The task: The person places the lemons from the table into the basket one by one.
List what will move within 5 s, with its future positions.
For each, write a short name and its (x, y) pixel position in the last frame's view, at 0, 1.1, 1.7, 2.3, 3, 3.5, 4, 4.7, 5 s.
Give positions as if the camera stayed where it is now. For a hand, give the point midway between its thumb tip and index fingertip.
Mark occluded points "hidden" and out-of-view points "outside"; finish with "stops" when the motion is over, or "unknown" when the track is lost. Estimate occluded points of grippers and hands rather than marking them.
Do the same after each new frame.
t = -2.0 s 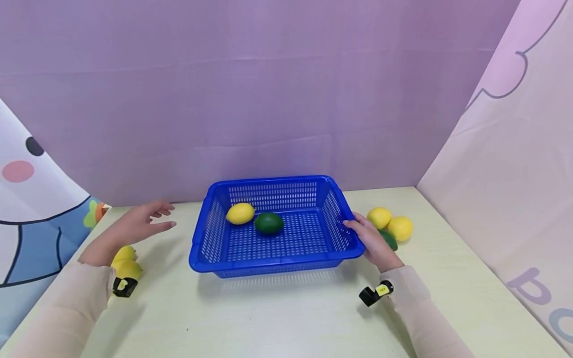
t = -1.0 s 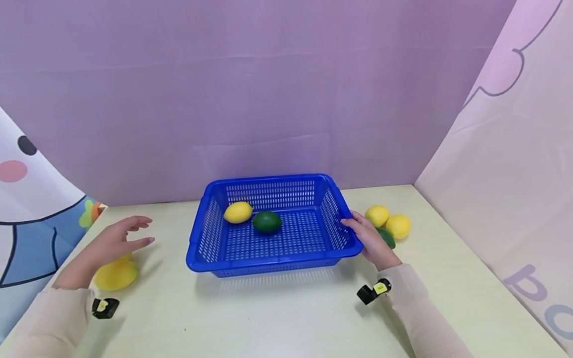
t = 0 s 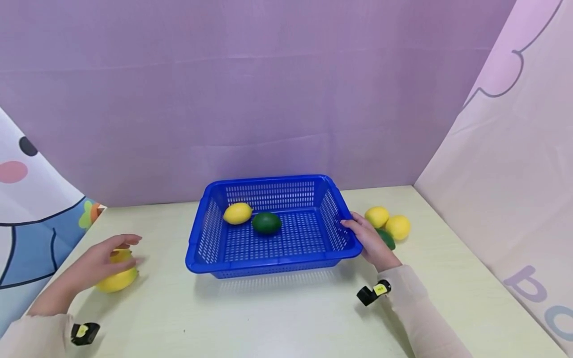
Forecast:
yellow lemon: (116, 277) (119, 274) (121, 276) (120, 276) (122, 274) (123, 269) (127, 262) (134, 250) (142, 244)
left hand: (138, 251) (135, 271) (135, 279) (135, 278) (137, 276) (138, 271) (142, 264) (149, 250) (157, 245)

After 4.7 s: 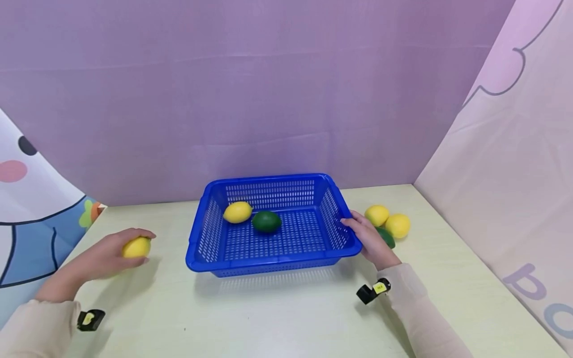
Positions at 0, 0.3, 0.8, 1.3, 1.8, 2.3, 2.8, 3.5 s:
yellow lemon: (134, 249) (142, 242) (150, 233) (157, 228) (169, 218) (179, 207) (197, 200) (219, 193)
left hand: (150, 249) (158, 244) (164, 236) (173, 229) (183, 220) (193, 210) (210, 204) (232, 198)

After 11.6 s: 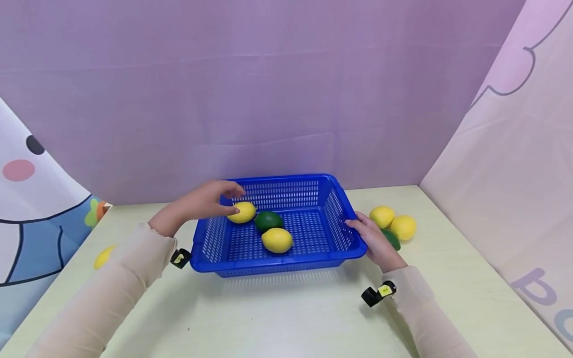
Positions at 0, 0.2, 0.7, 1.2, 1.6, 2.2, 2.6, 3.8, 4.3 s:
left hand: (239, 204) (235, 205) (220, 206) (205, 211) (194, 215) (180, 224) (172, 230) (134, 251) (126, 255)

